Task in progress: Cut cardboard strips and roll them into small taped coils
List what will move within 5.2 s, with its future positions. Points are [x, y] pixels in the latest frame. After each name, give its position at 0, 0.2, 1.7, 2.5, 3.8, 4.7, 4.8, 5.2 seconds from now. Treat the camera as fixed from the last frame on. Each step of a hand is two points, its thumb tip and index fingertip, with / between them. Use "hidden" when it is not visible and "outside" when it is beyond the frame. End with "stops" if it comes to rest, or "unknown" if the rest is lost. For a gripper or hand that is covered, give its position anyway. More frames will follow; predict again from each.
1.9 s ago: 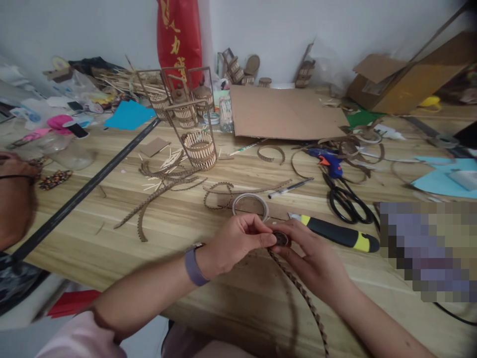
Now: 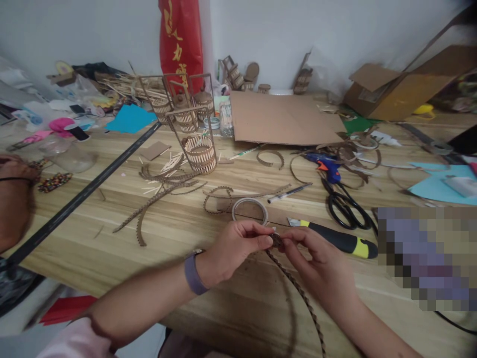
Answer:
left hand: [282, 243]/[275, 235] [283, 244]/[278, 236] [279, 240]/[273, 233] [276, 236]/[271, 228] [277, 238]/[273, 231] [277, 240]/[275, 234] [277, 241]/[275, 234] [272, 235]/[271, 227]

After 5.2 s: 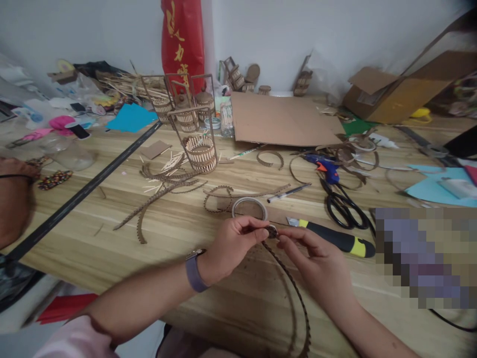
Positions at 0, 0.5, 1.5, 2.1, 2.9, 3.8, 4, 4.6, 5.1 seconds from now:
coiled corrugated cardboard strip: [271, 233] [273, 238] [270, 231] [260, 219] [258, 221] [273, 255] [272, 254] [264, 230] [272, 245]
left hand: [272, 233]/[270, 226] [273, 239]/[266, 222] [273, 229]/[256, 221] [264, 218]/[251, 214] [263, 223]/[244, 217] [269, 262]/[253, 249] [268, 259]/[256, 246] [273, 228]/[266, 222] [283, 252]/[276, 241]
right hand: [280, 236]/[275, 235] [283, 241]/[281, 248] [292, 230]/[285, 232] [272, 256]/[264, 253] [293, 250]/[289, 251] [273, 243]/[277, 235] [273, 245]/[276, 236] [277, 242]/[279, 245] [279, 247]/[280, 248]

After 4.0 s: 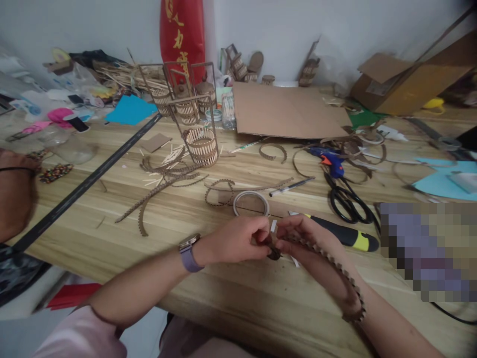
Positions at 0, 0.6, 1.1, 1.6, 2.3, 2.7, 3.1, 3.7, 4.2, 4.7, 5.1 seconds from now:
coiled corrugated cardboard strip: [274, 248] [267, 224] [275, 239] [273, 231] [275, 230] [272, 225] [273, 232] [273, 227] [277, 228] [272, 229] [275, 238]
left hand: [270, 252]/[258, 239] [276, 222]/[268, 215] [286, 245]/[278, 234] [276, 235]/[280, 223] [276, 234]/[277, 225] [273, 227]/[272, 219] [268, 234]/[277, 233] [273, 230]/[273, 210] [280, 232]/[275, 217] [281, 231]/[279, 228] [285, 239]/[280, 241]
right hand: [275, 238]/[278, 230] [279, 236]/[282, 239] [281, 240]/[283, 242] [274, 231]/[278, 247] [272, 233]/[279, 253] [275, 229]/[274, 234] [273, 234]/[280, 253] [275, 228]/[276, 245] [277, 231]/[276, 238] [288, 230]/[278, 222] [288, 233]/[279, 231]

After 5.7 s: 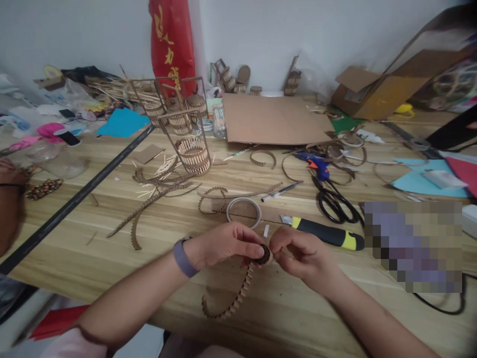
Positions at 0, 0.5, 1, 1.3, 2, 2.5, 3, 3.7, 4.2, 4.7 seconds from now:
coiled corrugated cardboard strip: [262, 255] [261, 256] [259, 264] [254, 224] [266, 240] [260, 230] [249, 221] [262, 246] [259, 239] [264, 246]
white tape roll: [244, 212] [244, 212] [244, 212] [244, 212] [244, 212] [244, 212] [244, 207] [253, 210] [249, 209] [252, 214]
left hand: [272, 254]/[267, 261] [270, 256]/[266, 262] [263, 256]/[267, 266] [261, 221]/[257, 225] [271, 239]/[271, 238] [266, 228]/[263, 229] [251, 218]/[251, 222] [265, 248]/[264, 246] [263, 242]/[261, 240] [266, 249]/[262, 246]
right hand: [276, 250]/[275, 258] [276, 251]/[271, 258] [273, 242]/[273, 248] [266, 237]/[270, 242] [267, 244]/[257, 229] [270, 249]/[265, 241] [256, 231]/[250, 225] [279, 221]/[277, 210] [283, 220]/[280, 218] [278, 227]/[271, 224]

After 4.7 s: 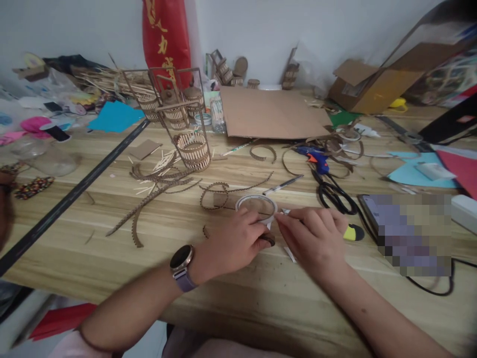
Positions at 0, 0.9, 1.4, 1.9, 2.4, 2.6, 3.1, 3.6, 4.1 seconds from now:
coiled corrugated cardboard strip: [268, 240] [261, 217] [267, 222] stops
white tape roll: [256, 209] [246, 204] stops
small piece of white tape: [284, 212] [287, 211] [279, 223] [274, 224] [273, 224] [273, 224] [274, 222] [272, 221] [269, 221]
left hand: [270, 243]/[266, 240] [263, 216]/[263, 213] [275, 218]/[272, 214] [273, 217]/[273, 217] [271, 216]/[270, 216] [272, 217]/[271, 217] [274, 221]/[269, 218] stops
right hand: [281, 220]/[274, 217] [293, 209]/[293, 211] [279, 226]/[271, 224] [273, 227]/[275, 223] [273, 226]/[273, 225] [271, 226]/[274, 223] [272, 227]/[275, 220] unknown

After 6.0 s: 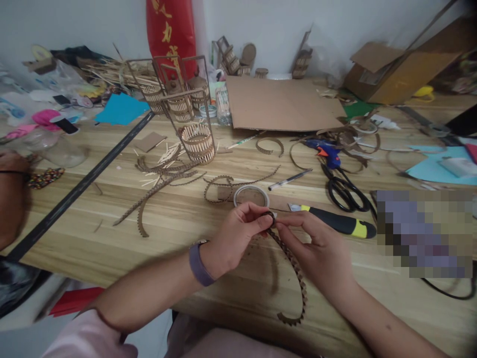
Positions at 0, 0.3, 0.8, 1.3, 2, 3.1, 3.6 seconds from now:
coiled corrugated cardboard strip: [270, 220] [270, 220] [268, 218] [268, 220] [274, 227] [275, 235] [264, 213]
small piece of white tape: [274, 216] [275, 216] [273, 215] [274, 216] [287, 210] hidden hidden
left hand: [281, 218]/[268, 214] [281, 220]/[268, 214] [278, 216]/[264, 213] [280, 219]/[265, 213] [284, 228]/[273, 210] [286, 234]/[279, 215] [271, 209]/[259, 203]
right hand: [279, 224]/[276, 227] [281, 223]/[279, 226] [275, 225]/[273, 222] [278, 224]/[278, 230] [297, 212]/[299, 215] [279, 236]/[276, 214] [282, 240]/[274, 244]

